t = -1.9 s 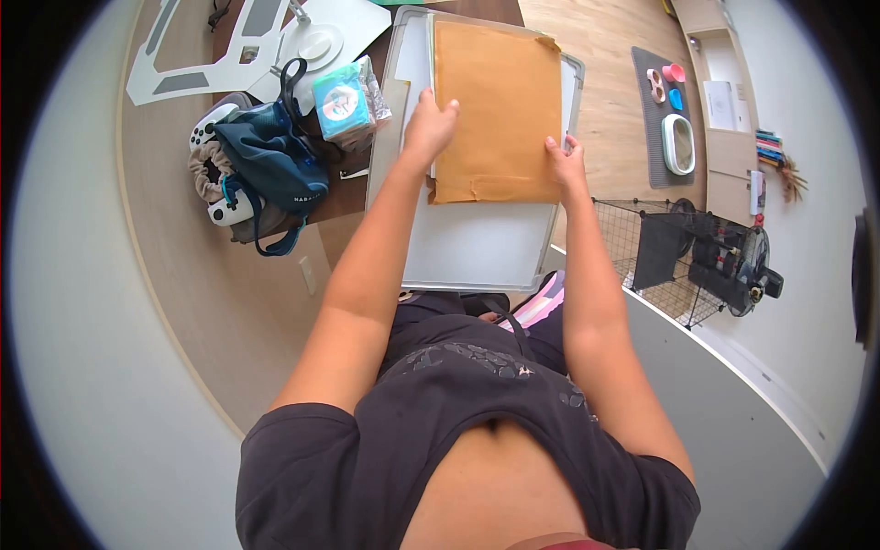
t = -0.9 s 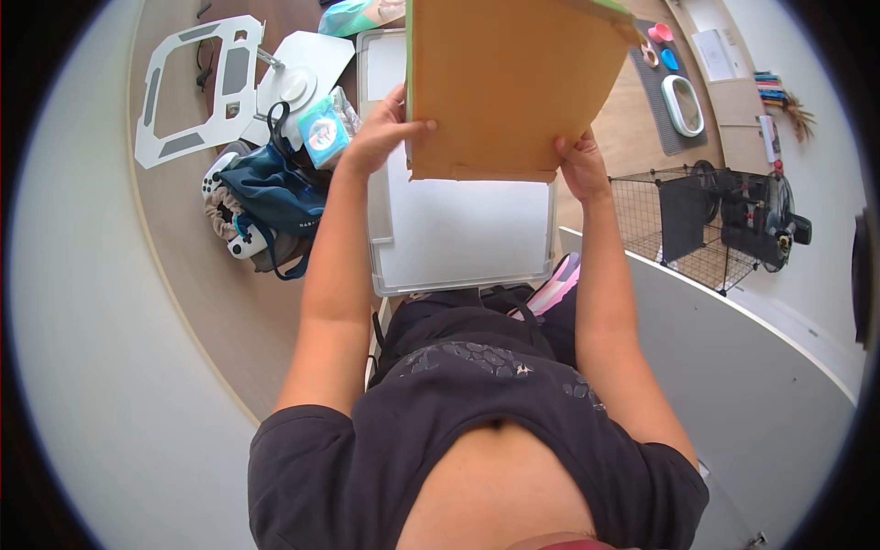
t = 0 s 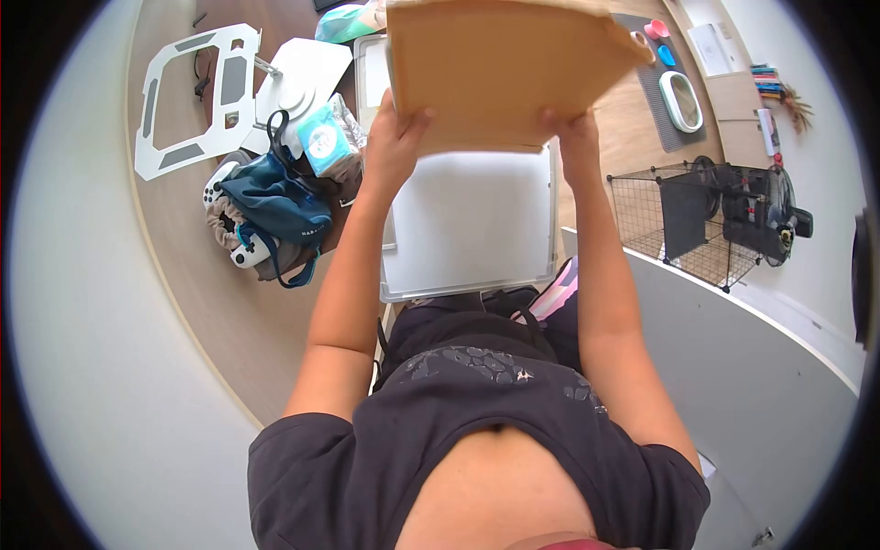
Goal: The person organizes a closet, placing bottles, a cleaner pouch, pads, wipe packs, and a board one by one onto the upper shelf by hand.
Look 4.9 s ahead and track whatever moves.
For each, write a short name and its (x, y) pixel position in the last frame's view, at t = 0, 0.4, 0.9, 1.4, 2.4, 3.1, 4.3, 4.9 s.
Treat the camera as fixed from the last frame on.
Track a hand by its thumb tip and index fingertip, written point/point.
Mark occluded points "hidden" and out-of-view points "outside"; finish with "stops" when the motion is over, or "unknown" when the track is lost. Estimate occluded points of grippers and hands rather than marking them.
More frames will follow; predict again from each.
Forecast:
brown envelope stack: (502, 71) (479, 120) (473, 125) (469, 128) (545, 131) (663, 180) hidden hidden
gray-framed whiteboard: (465, 172) (465, 172) (465, 172) (463, 161) (545, 164) (679, 225) hidden hidden
teal and pink plastic pad pack: (330, 139) (330, 139) (330, 139) (330, 139) (376, 104) (538, 97) hidden hidden
left hand: (430, 108)/(417, 89) (420, 118)/(408, 92) (417, 125)/(399, 100) (407, 138)/(385, 113) (359, 98)/(386, 79) (547, 91)/(559, 94) unknown
right hand: (546, 106)/(559, 90) (526, 127)/(545, 105) (523, 135)/(543, 112) (525, 165)/(533, 157) (608, 192)/(609, 174) (680, 229)/(686, 214) unknown

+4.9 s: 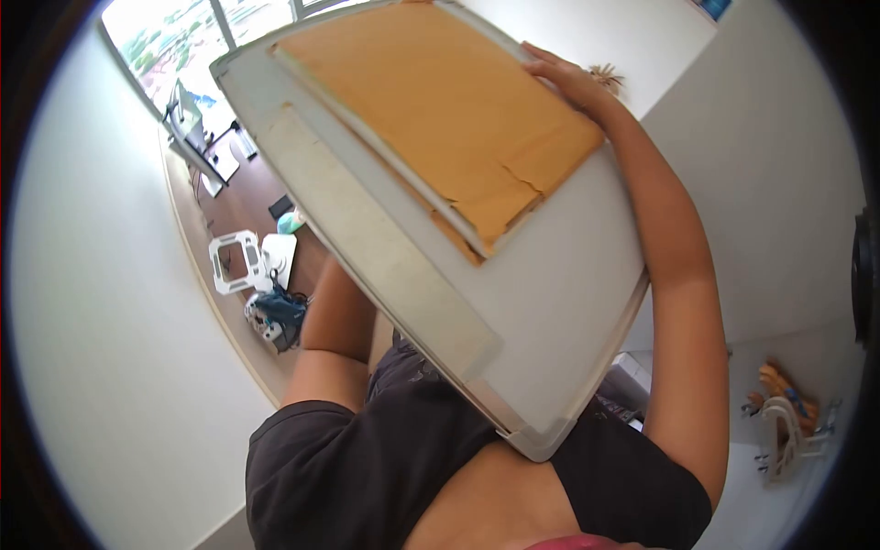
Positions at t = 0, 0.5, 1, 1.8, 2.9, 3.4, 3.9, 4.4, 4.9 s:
brown envelope stack: (443, 117) (487, 115) (470, 64) hidden hidden hidden hidden hidden hidden
gray-framed whiteboard: (461, 220) (476, 222) (486, 154) hidden hidden hidden hidden hidden hidden
teal and pink plastic pad pack: (273, 235) (323, 340) hidden hidden hidden hidden hidden hidden hidden
left hand: (327, 167)/(364, 132) (384, 185)/(415, 154) (435, 125)/(481, 95) unknown
right hand: (527, 70)/(517, 55) (530, 53)/(533, 37) (692, 312)/(657, 151) unknown

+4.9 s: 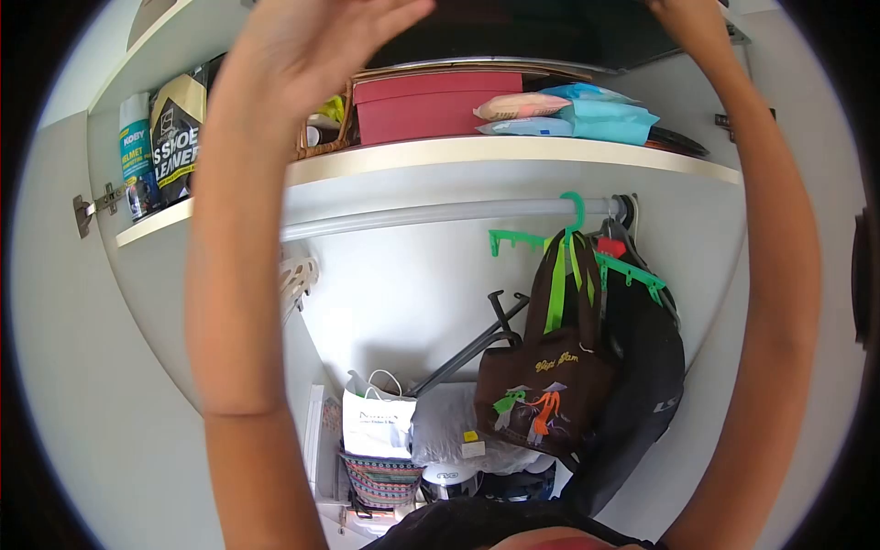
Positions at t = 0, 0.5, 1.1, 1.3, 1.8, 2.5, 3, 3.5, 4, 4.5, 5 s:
gray-framed whiteboard: (516, 33) (472, 28) (456, 47) (462, 47) (465, 47) (483, 52) (466, 50) (469, 51) (478, 53) (496, 54) (494, 55)
left hand: outside (352, 4)/outside (368, 46)/(388, 32) (374, 54)/(391, 27) (337, 62)/(332, 41) (363, 65)/(349, 51) (329, 72)/(318, 68) (300, 97)/(318, 86) (295, 81)/(318, 59) (342, 64)/(327, 66) (351, 64)/(357, 47)
right hand: outside (598, 9)/outside (571, 64)/(562, 45) (572, 62)/(540, 39) (630, 81)/(615, 52) (639, 94)/(635, 73) (635, 89)/(623, 67) (636, 85)/(625, 70) (638, 90)/(623, 65) (650, 75)/(645, 62) (650, 86)/(643, 70)

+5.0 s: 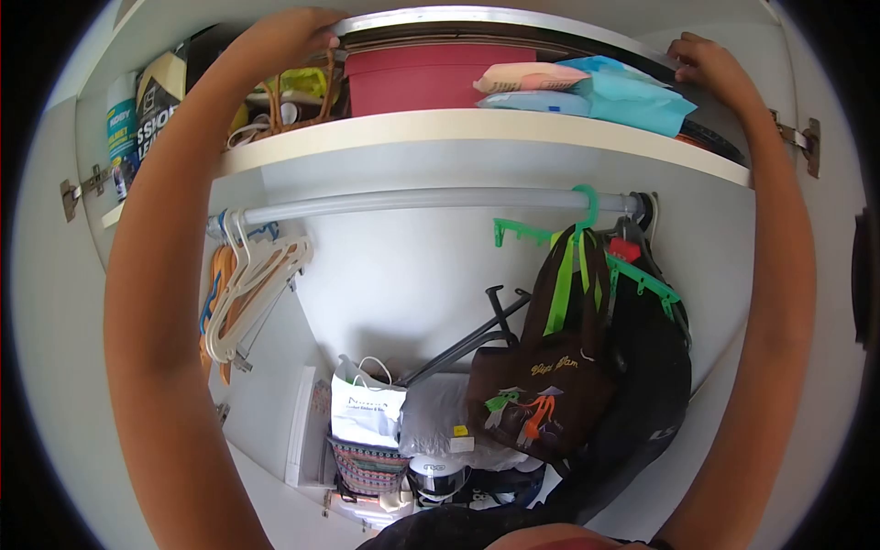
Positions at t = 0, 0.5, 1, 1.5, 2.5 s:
left hand: (337, 32)/(345, 14) (318, 39)/(325, 25) (314, 40)/(317, 11) (122, 193)/(124, 139) outside
right hand: (681, 75)/(675, 56) (677, 72)/(676, 57) (683, 77)/(673, 45) (633, 43)/outside outside

